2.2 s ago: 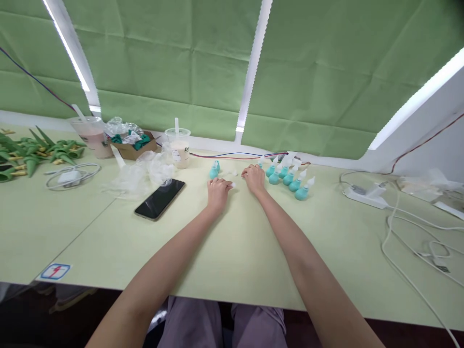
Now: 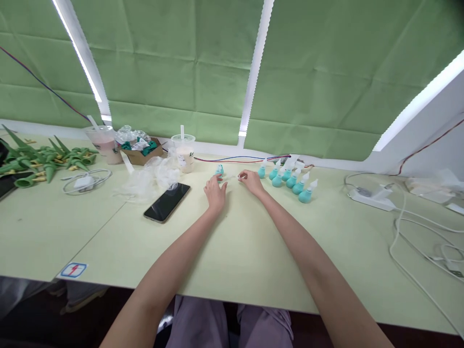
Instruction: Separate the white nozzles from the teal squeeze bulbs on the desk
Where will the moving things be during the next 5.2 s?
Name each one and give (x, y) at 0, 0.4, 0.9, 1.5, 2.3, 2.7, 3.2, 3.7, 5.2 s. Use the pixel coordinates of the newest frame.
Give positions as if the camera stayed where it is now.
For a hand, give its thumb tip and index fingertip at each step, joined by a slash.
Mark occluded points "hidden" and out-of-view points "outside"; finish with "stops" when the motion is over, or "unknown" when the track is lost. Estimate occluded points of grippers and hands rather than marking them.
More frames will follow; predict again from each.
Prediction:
teal squeeze bulb: (218, 174) (217, 176) (216, 178) (215, 181) (222, 175) (208, 177) (213, 178) (215, 179) (217, 175)
white nozzle collar: (220, 168) (219, 170) (219, 172) (219, 175) (227, 173) (239, 168) (231, 176) (231, 176) hidden
left hand: (225, 183)/(222, 176) (222, 184)/(222, 178) (221, 184)/(221, 178) (218, 181)/(210, 171) (224, 177)/(222, 180) (212, 175)/(209, 178) (217, 178)/(213, 178) (217, 179)/(213, 179) (221, 173)/(217, 170)
right hand: (239, 179)/(238, 178) (240, 178)/(239, 178) (242, 176)/(240, 172) (217, 175)/(214, 173) (229, 173)/(225, 171) (238, 164)/(237, 163) (229, 177)/(230, 174) (228, 176)/(230, 174) (266, 189)/(259, 187)

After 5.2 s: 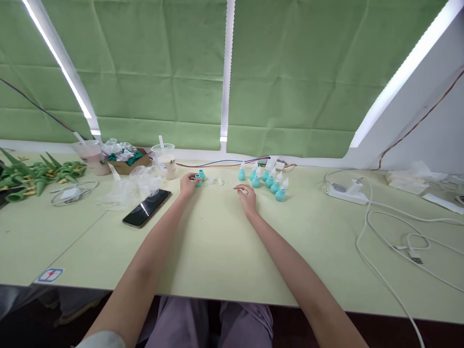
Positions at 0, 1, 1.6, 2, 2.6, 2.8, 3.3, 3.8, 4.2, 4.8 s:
teal squeeze bulb: (256, 182) (255, 183) (212, 201) (213, 200) (197, 189) stops
white pointed nozzle: (259, 171) hidden (222, 197) (224, 195) (231, 193) (230, 193) stops
white nozzle collar: hidden hidden hidden (217, 198) (196, 181) stops
left hand: (201, 179)/(198, 175) (192, 181)/(188, 176) (218, 203)/(219, 196) (219, 200)/(217, 196) (197, 179)/(195, 178) (197, 181)/(195, 180) stops
right hand: (240, 191)/(234, 190) (258, 175)/(252, 172) (219, 198)/(217, 195) (224, 195)/(222, 193) (230, 193)/(229, 192) (229, 193)/(228, 193) (227, 195)/(226, 195) stops

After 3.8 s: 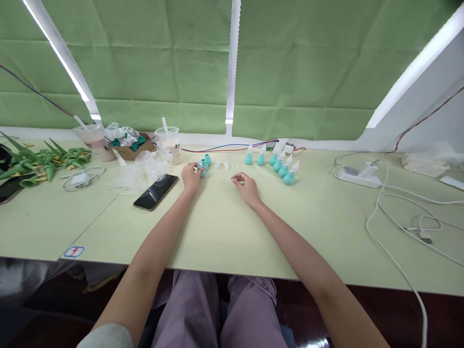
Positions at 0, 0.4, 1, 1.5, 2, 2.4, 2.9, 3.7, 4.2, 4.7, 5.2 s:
left hand: (202, 167)/(200, 168) (203, 167)/(201, 167) (203, 167)/(202, 167) (203, 168)/(201, 168) (204, 167)/(197, 160) (235, 183)/(233, 179) (233, 182)/(233, 181) (231, 179)/(232, 178) stops

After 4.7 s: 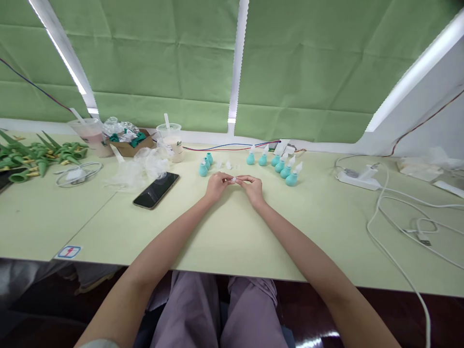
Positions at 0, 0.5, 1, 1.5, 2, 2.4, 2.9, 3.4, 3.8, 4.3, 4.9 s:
teal squeeze bulb: (203, 170) (203, 170) (203, 170) (203, 170) (203, 170) (203, 170) (203, 169) (202, 168) (205, 167) (218, 173) (218, 173)
white pointed nozzle: (234, 180) (234, 179) (235, 178) (228, 177) (229, 178) (224, 177) hidden hidden hidden hidden hidden
white nozzle collar: (203, 162) (203, 162) (203, 162) (203, 162) (203, 162) (203, 162) (204, 162) (204, 161) (205, 160) (222, 167) (222, 167)
left hand: (233, 179)/(235, 179) (232, 179)/(235, 180) (233, 180)/(234, 178) (226, 178)/(227, 178) (226, 178)/(227, 179) (223, 174)/(222, 175) (217, 168)/(215, 162) (205, 169)/(198, 165) (208, 166)/(205, 164) (221, 172)/(221, 173) (221, 174)/(220, 174)
right hand: (236, 178)/(236, 180) (237, 178)/(238, 176) (241, 175)/(241, 175) (238, 170)/(236, 172) (238, 169)/(235, 166) (232, 170)/(225, 165) (227, 169)/(226, 167) (230, 169)/(230, 170) (232, 164)/(232, 160) (225, 166)/(224, 167) (226, 166)/(226, 168)

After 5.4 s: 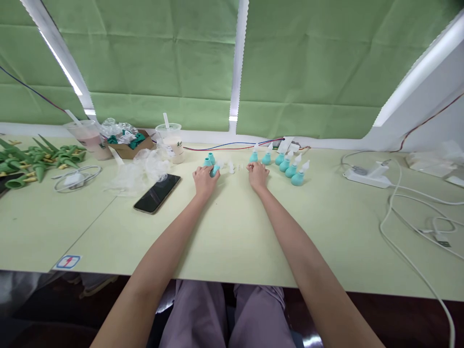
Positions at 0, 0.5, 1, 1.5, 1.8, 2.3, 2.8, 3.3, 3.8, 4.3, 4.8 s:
teal squeeze bulb: (215, 170) (219, 171) (220, 172) (219, 174) (221, 175) (222, 173) (210, 170) (206, 172) (204, 168) stops
teal squeeze bulb: (266, 159) (266, 159) (266, 159) (266, 159) (266, 159) (266, 159) (266, 159) (266, 159) (266, 159) (266, 159) (254, 166)
white pointed nozzle: (270, 147) (270, 147) (270, 147) (270, 147) (270, 147) (270, 147) (270, 147) (270, 147) (270, 147) (270, 147) (261, 156)
white nozzle collar: (219, 163) (223, 166) (224, 167) (226, 168) (226, 170) (228, 168) (232, 166) (229, 169) (221, 167) hidden hidden
left hand: (217, 171)/(216, 170) (221, 173)/(220, 171) (222, 173)/(221, 171) (223, 175)/(221, 170) (225, 176)/(224, 171) (226, 174)/(223, 178) (210, 165)/(210, 164) (205, 168)/(205, 167) (207, 168)/(202, 161) stops
right hand: (251, 165)/(247, 167) (246, 167)/(243, 168) (249, 164)/(245, 165) (226, 168)/(225, 165) (227, 170)/(226, 169) (229, 167)/(225, 169) (234, 166)/(229, 163) (230, 171)/(228, 167) (219, 167)/(219, 165) (218, 166)/(221, 155) (253, 147)/(257, 144)

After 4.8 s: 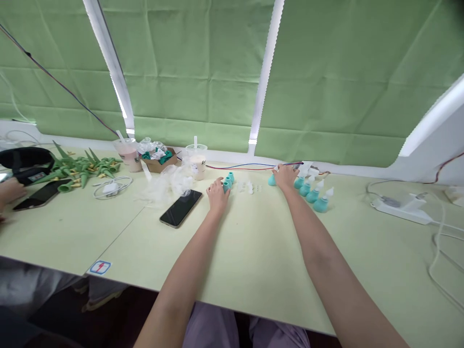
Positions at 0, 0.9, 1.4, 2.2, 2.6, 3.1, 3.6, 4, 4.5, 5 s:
teal squeeze bulb: (275, 188) (251, 201) (225, 175) stops
white pointed nozzle: (283, 179) (264, 196) (272, 195) (270, 194) (270, 197) (257, 200) stops
left hand: (227, 188)/(223, 179) (257, 201)/(256, 200) (220, 169)/(217, 167) (224, 170)/(222, 168) (222, 167)/(218, 159) (258, 202)/(258, 201) (252, 201)/(256, 202) stops
right hand: (274, 169)/(277, 166) (262, 195)/(261, 193) (273, 194)/(271, 189) (269, 193)/(268, 191) (268, 193)/(269, 195) (257, 198)/(257, 198) stops

